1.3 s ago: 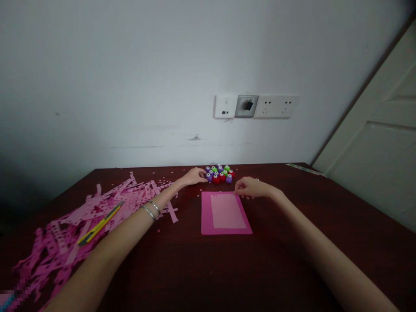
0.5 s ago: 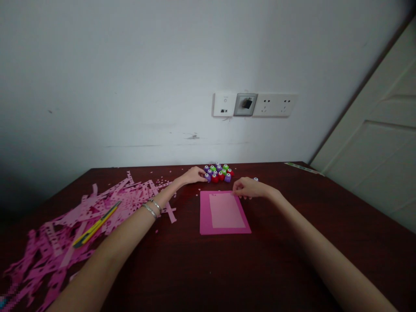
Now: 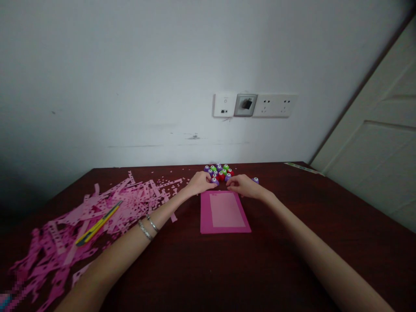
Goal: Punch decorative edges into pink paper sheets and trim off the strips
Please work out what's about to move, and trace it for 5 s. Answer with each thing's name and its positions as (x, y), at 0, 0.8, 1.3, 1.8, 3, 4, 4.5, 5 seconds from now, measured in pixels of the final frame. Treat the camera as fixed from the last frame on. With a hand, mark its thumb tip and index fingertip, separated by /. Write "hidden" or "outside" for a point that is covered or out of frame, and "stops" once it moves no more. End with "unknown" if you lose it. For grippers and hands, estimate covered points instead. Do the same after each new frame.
purple craft punch: (214, 182) (214, 182) (217, 186) (217, 186) (217, 190) stops
left hand: (217, 185)/(211, 185) (217, 185)/(212, 185) (214, 190)/(214, 187) (216, 190)/(217, 187) (212, 190)/(212, 187) (213, 199)/(211, 198) (213, 197)/(211, 198) (211, 196)/(210, 200)
right hand: (230, 188)/(227, 189) (221, 188)/(214, 184) (222, 189)/(218, 188) (220, 191)/(216, 187) (227, 191)/(224, 187) (229, 197)/(227, 198) (228, 194)/(226, 196) (228, 193)/(226, 195)

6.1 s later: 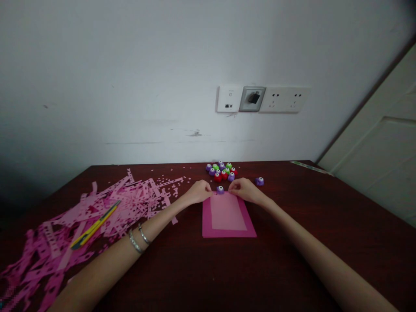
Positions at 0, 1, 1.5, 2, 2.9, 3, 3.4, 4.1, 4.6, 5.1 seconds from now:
purple craft punch: (220, 190) (220, 190) (220, 190) (220, 191) (221, 190) (220, 190) (221, 190) (263, 179) (272, 191) (272, 192)
left hand: (213, 193)/(211, 197) (212, 182)/(208, 186) (225, 181)/(215, 187) (226, 189)/(215, 192) (223, 203)/(219, 201) (228, 217)/(224, 205) (231, 244)/(227, 214) (231, 249)/(226, 215) (230, 250)/(226, 214) (229, 252)/(227, 216)
right hand: (231, 191)/(229, 193) (228, 182)/(232, 187) (218, 188)/(227, 194) (221, 191)/(226, 194) (224, 188)/(227, 189) (225, 191)/(223, 185) (223, 193)/(219, 188) (265, 183)/(261, 179) (275, 196)/(269, 191) (268, 183)/(270, 184)

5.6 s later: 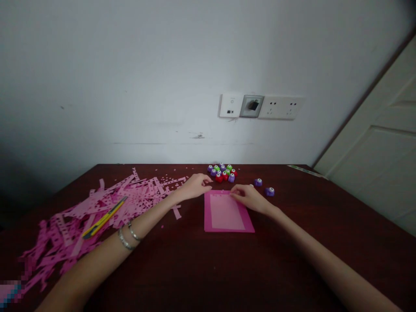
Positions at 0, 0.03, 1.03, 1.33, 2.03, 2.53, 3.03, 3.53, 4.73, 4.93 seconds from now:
light pink paper sheet: (227, 211) (227, 211) (226, 211) (226, 211) (226, 211) (226, 211) (226, 211) (226, 213) (218, 212) (218, 212)
purple craft punch: (213, 173) (213, 173) (213, 173) (213, 173) (214, 180) (219, 190) stops
left hand: (211, 187)/(212, 182) (209, 185)/(211, 181) (214, 175)/(214, 172) (214, 175)/(213, 174) (213, 184)/(212, 181) (218, 194)/(217, 190) (215, 195)/(213, 190) (214, 199)/(212, 196) (209, 195)/(205, 197) (208, 195)/(204, 197)

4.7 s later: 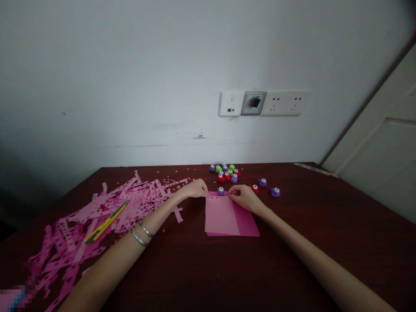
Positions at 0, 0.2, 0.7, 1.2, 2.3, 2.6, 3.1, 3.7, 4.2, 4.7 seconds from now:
left hand: (211, 197)/(207, 199) (210, 197)/(207, 199) (212, 193)/(207, 196) (211, 192)/(207, 195) (224, 181)/(216, 190) (227, 189)/(216, 195) (227, 191)/(215, 194) (222, 185)/(216, 191) (239, 232)/(228, 207) (238, 235)/(229, 209)

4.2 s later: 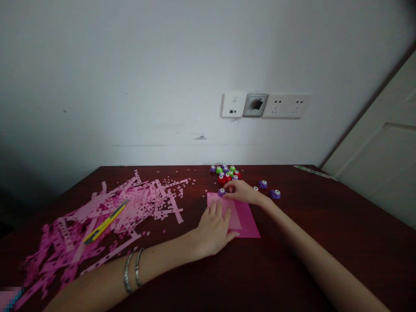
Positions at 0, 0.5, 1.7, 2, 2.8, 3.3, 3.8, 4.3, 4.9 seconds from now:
light pink paper sheet: (226, 211) (225, 212) (228, 216) (230, 214) (231, 214) (231, 214) (232, 214) (232, 216) (235, 226)
purple craft punch: (222, 192) (222, 192) (262, 199) (278, 205) stops
red craft punch: (222, 179) (222, 179) (222, 179) (222, 179) (222, 179) (221, 178) (221, 179) (231, 186) (229, 195)
left hand: (239, 233)/(229, 208) (239, 236)/(229, 211) (247, 242)/(236, 217) (246, 238)/(238, 214) (230, 203)/(227, 188) (208, 191)/(211, 194) (228, 230)/(228, 212) (239, 254)/(233, 223) (241, 258)/(236, 227)
right hand: (225, 195)/(224, 191) (225, 195)/(224, 193) (262, 203)/(262, 201) (278, 209)/(278, 206) (243, 188)/(243, 188) (220, 181)/(223, 179) (221, 182)/(222, 182) (233, 190)/(229, 185) (233, 199)/(227, 189)

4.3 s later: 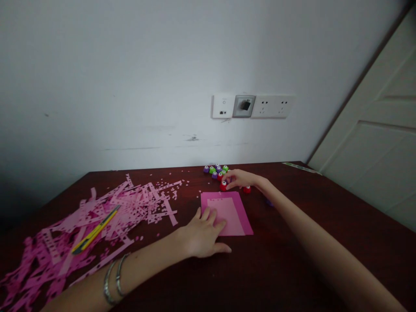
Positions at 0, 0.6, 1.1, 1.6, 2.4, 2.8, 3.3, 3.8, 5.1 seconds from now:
light pink paper sheet: (226, 215) (229, 224) (228, 224) (228, 224) (228, 225) (228, 221) (225, 217) (221, 214) (221, 213)
red craft punch: (224, 185) (222, 194) stops
left hand: (233, 251)/(227, 221) (234, 254)/(229, 226) (218, 196)/(222, 189) (221, 195)/(222, 193) (216, 209)/(212, 208) (212, 205)/(210, 205) (212, 202)/(208, 203) (210, 199)/(207, 200) (226, 186)/(216, 193)
right hand: (226, 189)/(222, 185) (226, 199)/(220, 188) (225, 199)/(228, 194) (227, 197)/(224, 194) (235, 207)/(237, 207) (234, 199)/(233, 203) (230, 197)/(229, 200) (229, 194)/(228, 196) (221, 189)/(233, 196)

